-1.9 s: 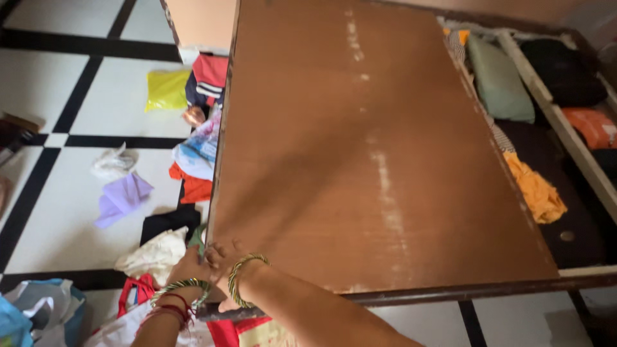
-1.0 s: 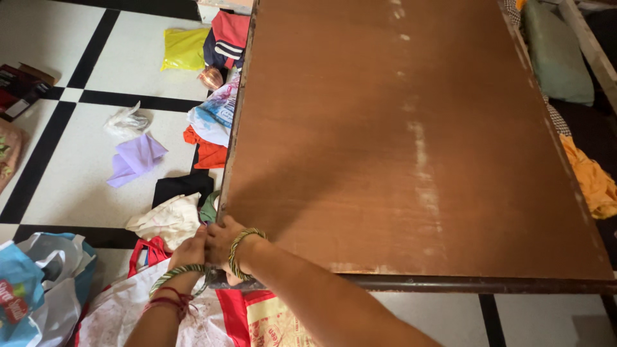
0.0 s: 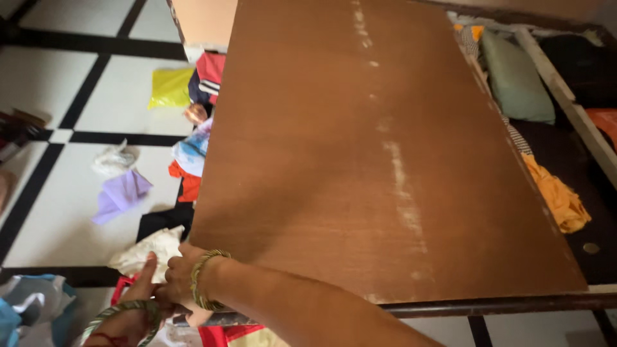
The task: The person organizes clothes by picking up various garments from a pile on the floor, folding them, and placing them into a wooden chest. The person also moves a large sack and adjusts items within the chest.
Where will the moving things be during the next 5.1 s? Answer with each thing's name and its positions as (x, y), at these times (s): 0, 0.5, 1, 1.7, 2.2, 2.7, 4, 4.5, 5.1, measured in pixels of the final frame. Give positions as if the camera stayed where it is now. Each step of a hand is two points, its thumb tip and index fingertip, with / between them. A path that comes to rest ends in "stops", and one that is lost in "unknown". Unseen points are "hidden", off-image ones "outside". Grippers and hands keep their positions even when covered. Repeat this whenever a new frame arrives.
brown wooden chest lid: (364, 140) (405, 100) (502, 95) outside outside outside outside outside outside
left hand: (148, 256)/(175, 283) (206, 161)/(235, 202) outside outside outside outside outside outside outside
right hand: (195, 322)/(169, 298) (234, 286)/(212, 260) outside unknown

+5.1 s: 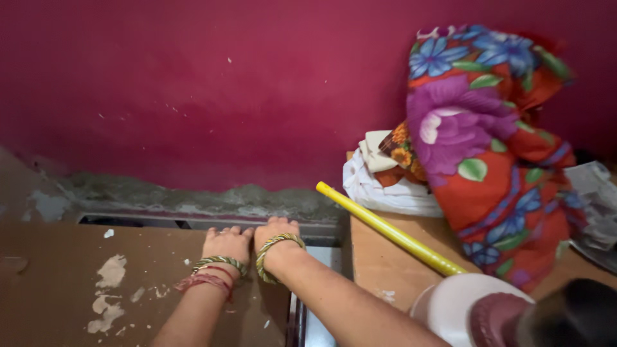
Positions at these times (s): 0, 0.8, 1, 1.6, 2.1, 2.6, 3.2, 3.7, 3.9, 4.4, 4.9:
brown wooden chest lid: (130, 294) (182, 289) (191, 291) (201, 292) (196, 296) outside stops
left hand: (245, 244)/(251, 229) (272, 252)/(273, 247) (275, 254)/(276, 245) (276, 260)/(277, 251) (275, 271)/(275, 254) (266, 304)/(268, 278) (244, 310)/(246, 298) outside/(193, 335) outside outside unknown
right hand: (263, 247)/(265, 235) (287, 267)/(288, 250) (288, 265)/(290, 249) (292, 269)/(293, 249) (292, 288)/(291, 257) (287, 324)/(286, 283) (277, 299)/(284, 275) (218, 321)/(219, 300) outside outside unknown

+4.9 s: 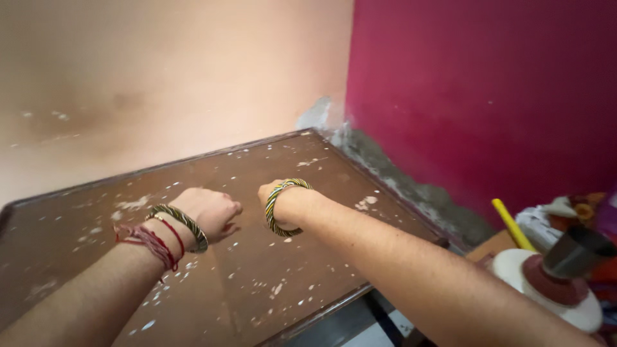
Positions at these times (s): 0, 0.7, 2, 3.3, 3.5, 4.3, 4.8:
left hand: (236, 230)/(223, 222) outside outside outside outside outside outside
right hand: (275, 225)/(278, 208) (46, 248)/(69, 218) outside outside outside outside outside

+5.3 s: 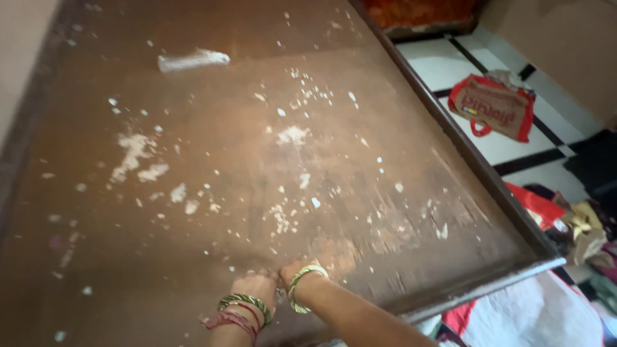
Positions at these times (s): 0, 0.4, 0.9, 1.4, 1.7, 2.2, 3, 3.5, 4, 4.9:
brown wooden chest lid: (255, 178) (261, 184) (270, 184) (306, 128) (326, 44) outside outside outside outside outside
left hand: (268, 299)/(272, 280) (279, 298)/(280, 284) outside/(281, 269) (248, 170)/(254, 133) (218, 9)/outside outside outside outside outside outside
right hand: (286, 287)/(288, 279) (306, 292)/(302, 283) (291, 303)/(292, 286) (269, 137)/(272, 120) outside outside outside outside outside outside

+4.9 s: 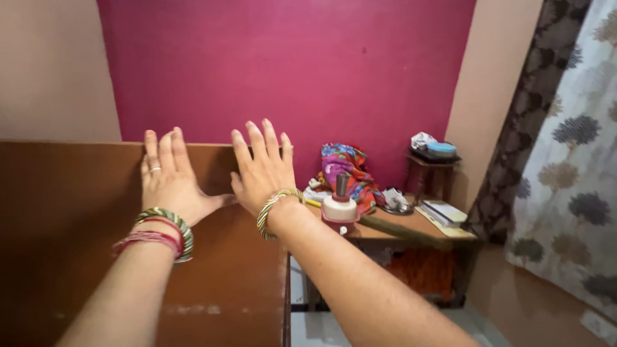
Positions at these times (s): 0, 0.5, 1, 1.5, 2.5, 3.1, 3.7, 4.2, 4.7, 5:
brown wooden chest lid: (121, 246) (163, 229) (185, 226) (196, 184) (218, 164) (215, 163) (202, 164) (209, 170) (221, 183) (220, 202)
left hand: (231, 197)/(172, 130) (229, 178)/(169, 117) (226, 179)/(175, 122) (244, 160)/(204, 112) (264, 148)/(237, 112) (258, 149)/(237, 118) (252, 154)/(236, 133) (260, 158)/(246, 146) (263, 170)/(249, 162) (263, 183)/(250, 175)
right hand: (237, 178)/(237, 134) (242, 158)/(234, 123) (250, 163)/(238, 127) (266, 148)/(253, 115) (277, 138)/(268, 115) (271, 139)/(266, 123) (272, 151)/(267, 136) (275, 161)/(269, 147) (272, 168)/(277, 159) (275, 192)/(278, 194)

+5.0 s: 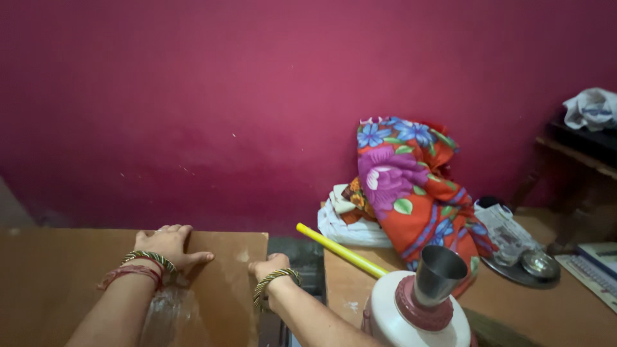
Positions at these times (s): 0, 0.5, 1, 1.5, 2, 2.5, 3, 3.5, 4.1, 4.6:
brown wooden chest lid: (121, 294) (158, 316) (171, 338) outside outside outside stops
left hand: (213, 258)/(187, 227) (235, 286)/(219, 256) (242, 328)/(231, 294) (251, 344)/(239, 329) (252, 346)/(243, 335) (244, 337)/(237, 319) (219, 330)/(213, 306) outside/(179, 342) outside unknown
right hand: (249, 266)/(261, 262) (269, 289)/(273, 286) (276, 301)/(277, 297) (280, 311)/(280, 307) (285, 319)/(284, 314) (245, 284)/(246, 283) (258, 315)/(260, 304) outside/(242, 340) outside unknown

